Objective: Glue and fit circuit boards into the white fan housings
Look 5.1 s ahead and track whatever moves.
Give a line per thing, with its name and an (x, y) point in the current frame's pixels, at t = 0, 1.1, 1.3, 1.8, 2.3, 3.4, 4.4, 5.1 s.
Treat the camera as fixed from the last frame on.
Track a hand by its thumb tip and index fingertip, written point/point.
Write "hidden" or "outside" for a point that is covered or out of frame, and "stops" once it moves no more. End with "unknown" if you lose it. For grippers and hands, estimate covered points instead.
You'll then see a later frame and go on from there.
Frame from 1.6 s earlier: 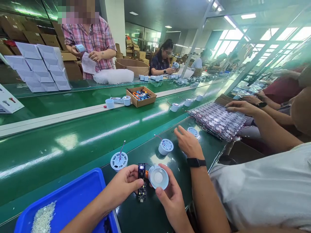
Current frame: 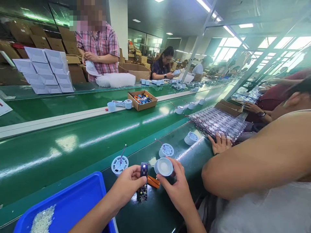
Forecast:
black circuit board with orange battery: (144, 181) (142, 183) (143, 182) (143, 182) (143, 183) (145, 182) (135, 188) (143, 164)
pale blue round fan housing: (164, 167) (160, 172) (160, 172) (160, 172) (160, 171) (161, 173) (145, 158) (133, 144)
left hand: (152, 178)/(149, 175) (149, 182)/(146, 178) (150, 182)/(146, 178) (150, 182)/(147, 177) (150, 182)/(148, 178) (151, 181)/(149, 177) (142, 189)/(138, 178) (148, 169)/(144, 160)
right hand: (160, 173)/(164, 159) (158, 178)/(163, 162) (157, 178)/(163, 163) (157, 178)/(162, 162) (157, 178)/(163, 162) (158, 179)/(164, 164) (145, 166)/(144, 149) (137, 149)/(130, 137)

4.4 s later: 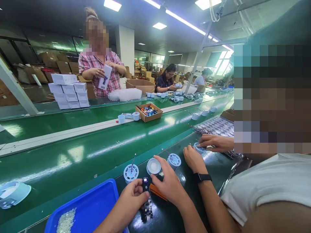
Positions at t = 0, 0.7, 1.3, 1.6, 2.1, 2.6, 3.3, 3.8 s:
black circuit board with orange battery: (146, 194) (152, 173) (152, 172) (150, 173) (151, 178) (148, 179) (146, 174) (150, 173)
pale blue round fan housing: (154, 166) (143, 153) (144, 154) (144, 154) (144, 154) (144, 154) (143, 153) (146, 150)
left hand: (153, 195)/(149, 185) (158, 177)/(153, 169) (159, 178)/(156, 171) (157, 181)/(155, 172) (156, 188)/(155, 176) (139, 181)/(143, 178) (143, 158)/(143, 149) (153, 149)/(147, 143)
right hand: (155, 174)/(153, 157) (146, 158)/(140, 146) (162, 157)/(162, 153) (158, 157)/(158, 150) (148, 157)/(143, 144) (145, 158)/(142, 146) (151, 172)/(149, 160) (155, 193)/(152, 174)

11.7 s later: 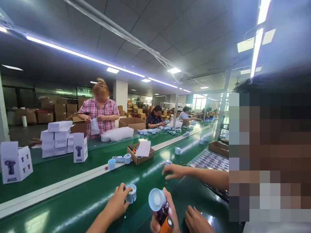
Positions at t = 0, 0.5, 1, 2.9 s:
black circuit board with orange battery: (164, 216) outside outside outside
pale blue round fan housing: (157, 200) outside outside outside
pale blue housing with white blades: (130, 193) (89, 221) outside hidden
left hand: (126, 205)/(132, 193) (87, 230)/(94, 217) outside unknown
right hand: (176, 223)/(183, 231) (153, 218)/(152, 214) (147, 231)/outside unknown

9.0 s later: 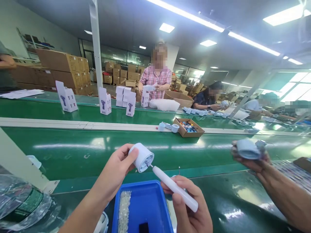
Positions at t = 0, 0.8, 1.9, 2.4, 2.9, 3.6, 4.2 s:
pale blue housing with white blades: (104, 194) (104, 194) (104, 194) (104, 194) (104, 194) (104, 194) (93, 194)
pale blue round fan housing: (141, 157) hidden hidden hidden (130, 157) (122, 164) (122, 164)
white pen-shaped screwdriver: (175, 188) hidden hidden hidden hidden (147, 198) (147, 198)
right hand: (179, 192)/(177, 185) (271, 190)/(255, 192) outside/(271, 181) unknown

